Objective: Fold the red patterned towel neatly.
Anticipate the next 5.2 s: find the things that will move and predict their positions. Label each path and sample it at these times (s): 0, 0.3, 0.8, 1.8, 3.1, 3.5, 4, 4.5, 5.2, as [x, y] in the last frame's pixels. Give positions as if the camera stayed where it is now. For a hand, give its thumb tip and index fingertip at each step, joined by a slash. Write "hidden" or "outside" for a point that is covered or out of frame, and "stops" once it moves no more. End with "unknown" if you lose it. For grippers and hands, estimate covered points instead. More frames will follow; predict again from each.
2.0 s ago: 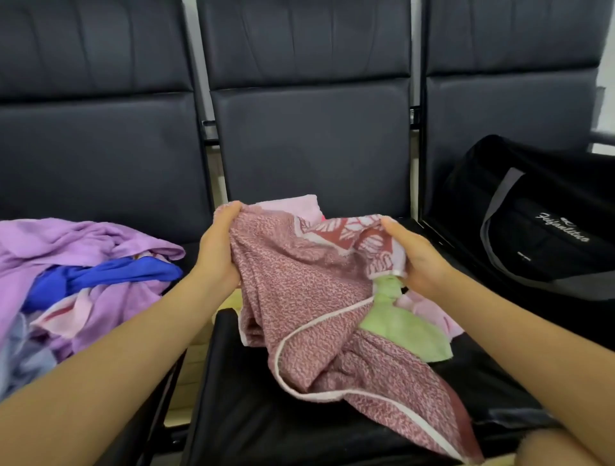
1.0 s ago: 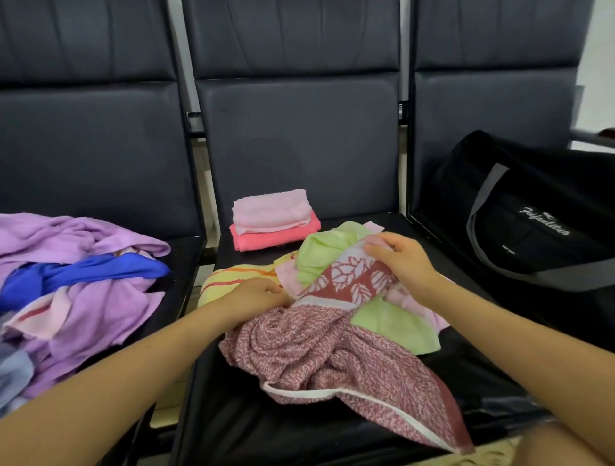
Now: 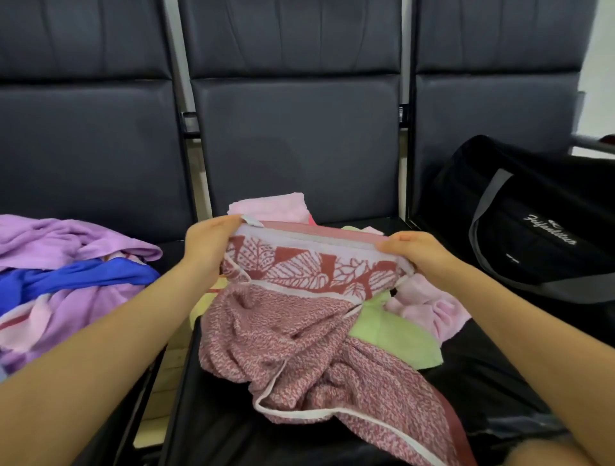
red patterned towel: [312, 341] [312, 336] [292, 313] [287, 327] [326, 303] [306, 290] [297, 298] [276, 299] [277, 295]
left hand: [241, 221]/[245, 222] [240, 208]/[242, 205] [209, 215]/[214, 196] [233, 256]/[229, 271] [269, 291]/[265, 292] [303, 354]/[301, 343] [253, 245]/[275, 253] [203, 246]/[217, 246] [209, 280]/[219, 279]
right hand: [375, 247]/[381, 252] [378, 236]/[371, 244] [351, 194]/[349, 194] [279, 290]/[320, 304] [392, 262]/[391, 264] [353, 341]/[348, 318] [340, 268]/[336, 278] [344, 317]/[361, 321] [320, 304]/[332, 300]

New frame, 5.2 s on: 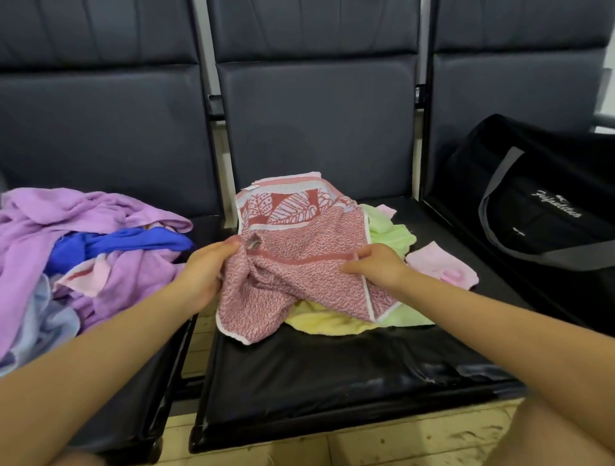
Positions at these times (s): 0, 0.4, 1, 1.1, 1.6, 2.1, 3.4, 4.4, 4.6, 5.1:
red patterned towel: [298, 259] [306, 249] [317, 258] [321, 262] [343, 305] [341, 277] [334, 283] [346, 255] [353, 198] [343, 164]
left hand: [238, 246]/[246, 246] [226, 213]/[230, 211] [259, 237]/[264, 232] [256, 230]/[264, 223] [258, 289]/[264, 285] [251, 211]/[254, 209] [259, 237]/[255, 252] [257, 169]/[265, 167] [247, 116]/[252, 112] [190, 3]/outside
right hand: [336, 269]/[346, 266] [389, 197]/[385, 203] [357, 222]/[354, 220] [362, 226]/[361, 228] [408, 273]/[414, 289] [419, 212]/[413, 231] [380, 223]/[373, 230] [424, 167]/[418, 177] [446, 81]/[442, 97] outside/[469, 16]

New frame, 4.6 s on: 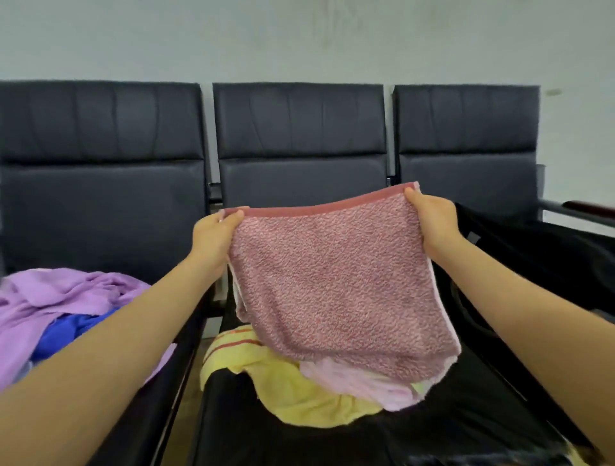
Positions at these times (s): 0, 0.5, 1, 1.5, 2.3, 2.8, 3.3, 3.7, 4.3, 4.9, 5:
red patterned towel: [334, 283] [323, 259] [323, 252] [335, 376] [338, 397] [342, 379] [336, 379] [335, 376] [320, 385] [324, 365] [326, 357]
left hand: [243, 215]/[248, 210] [206, 148]/[217, 142] [219, 139]/[232, 133] [251, 275]/[264, 266] [257, 306]/[251, 294] [231, 377]/[223, 392] [270, 393]/[272, 399] [260, 372]/[273, 387] [253, 428]/[259, 387] [302, 430]/[298, 420] [284, 395]/[295, 387]
right hand: [403, 191]/[401, 203] [419, 138]/[412, 153] [427, 142]/[416, 147] [392, 269]/[392, 273] [373, 291]/[386, 276] [271, 421]/[281, 412] [314, 419]/[312, 407] [321, 415]/[315, 404] [308, 449]/[316, 435] [332, 425]/[313, 409] [334, 419]/[322, 402]

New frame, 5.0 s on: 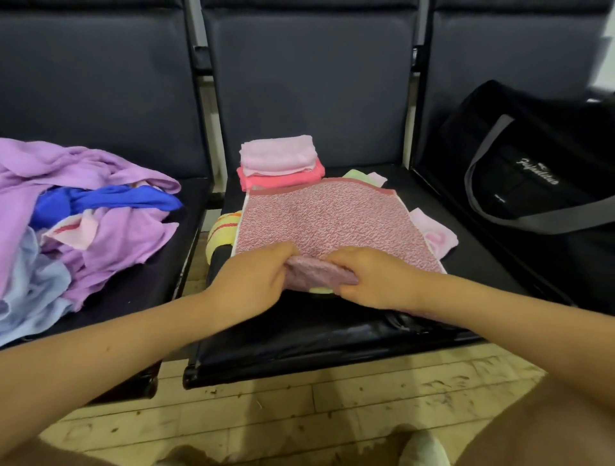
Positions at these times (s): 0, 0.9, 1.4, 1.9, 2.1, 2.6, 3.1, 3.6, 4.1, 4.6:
red patterned towel: [329, 231] [342, 223] [329, 253] [326, 230] [323, 222] [322, 229] [326, 226] [317, 224] [303, 229] [315, 230]
left hand: [286, 263]/[296, 258] [254, 204]/[264, 208] [263, 252]/[261, 266] [250, 189]/[257, 189] [248, 179]/[255, 188] [248, 195]/[249, 180] [244, 211]/[237, 220] [247, 215]/[249, 225] [262, 196]/[267, 193] [306, 216]/[309, 218]
right hand: [333, 285]/[322, 271] [419, 177]/[413, 178] [393, 247]/[395, 260] [399, 175]/[392, 181] [390, 169]/[396, 191] [379, 196]/[392, 200] [387, 210]/[400, 215] [365, 154]/[364, 160] [330, 205]/[339, 182] [333, 212]/[335, 212]

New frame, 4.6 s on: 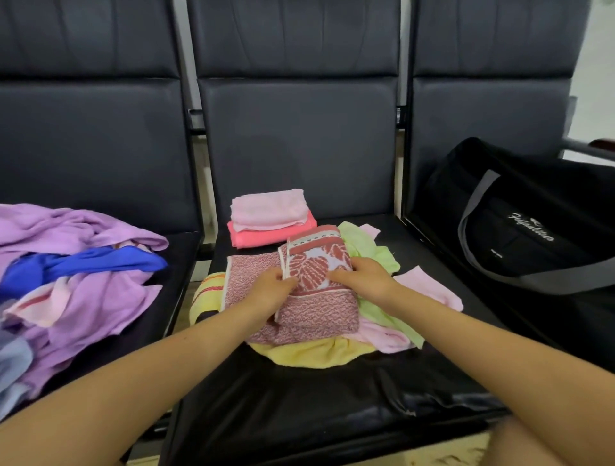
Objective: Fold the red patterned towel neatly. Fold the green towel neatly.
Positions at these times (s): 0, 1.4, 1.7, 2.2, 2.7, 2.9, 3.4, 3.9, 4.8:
red patterned towel: [307, 293] [267, 284] [273, 254] [247, 226] [277, 208] [273, 182] [271, 195] stops
light green towel: [370, 252] [370, 252] [370, 252] [370, 252] [370, 252] [370, 252] [370, 252] [370, 252] [356, 260]
left hand: [298, 275]/[301, 277] [238, 255]/[241, 271] [242, 236]/[274, 257] [227, 206]/[238, 211] [237, 204]/[212, 202] [235, 182]/[206, 164] [241, 196]/[241, 193] [283, 231]/[286, 231] [315, 243]/[308, 262]
right hand: [326, 272]/[329, 269] [257, 283]/[257, 276] [272, 253]/[268, 250] [270, 243]/[262, 253] [306, 216]/[305, 211] [307, 180]/[314, 168] [294, 188]/[300, 197] [350, 221]/[345, 230] [360, 262]/[366, 267]

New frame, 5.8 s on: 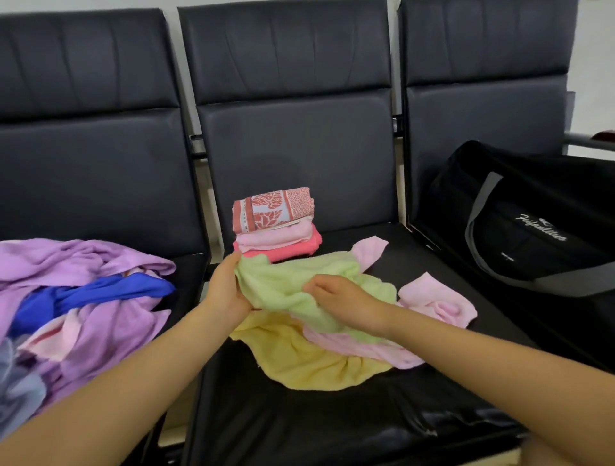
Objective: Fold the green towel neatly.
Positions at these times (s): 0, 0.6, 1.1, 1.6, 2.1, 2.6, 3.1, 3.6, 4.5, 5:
light green towel: [303, 286] [313, 324] [324, 325] [331, 331] [324, 302] [332, 304] [344, 310] [359, 305] [305, 328] [314, 316]
left hand: [246, 252]/[265, 251] [258, 290]/[260, 294] [241, 285]/[251, 285] [226, 260]/[231, 259] [232, 237]/[231, 237] [235, 254]/[220, 245] [288, 288]/[272, 314] [309, 285]/[318, 315] [260, 313]/[257, 303] [247, 282]/[251, 283]
right hand: [306, 286]/[311, 305] [323, 262]/[330, 270] [347, 260]/[349, 275] [372, 278]/[372, 289] [410, 215]/[403, 225] [366, 221]/[366, 222] [384, 263]/[388, 279] [377, 250]/[380, 263] [319, 287]/[331, 295] [361, 227]/[350, 237]

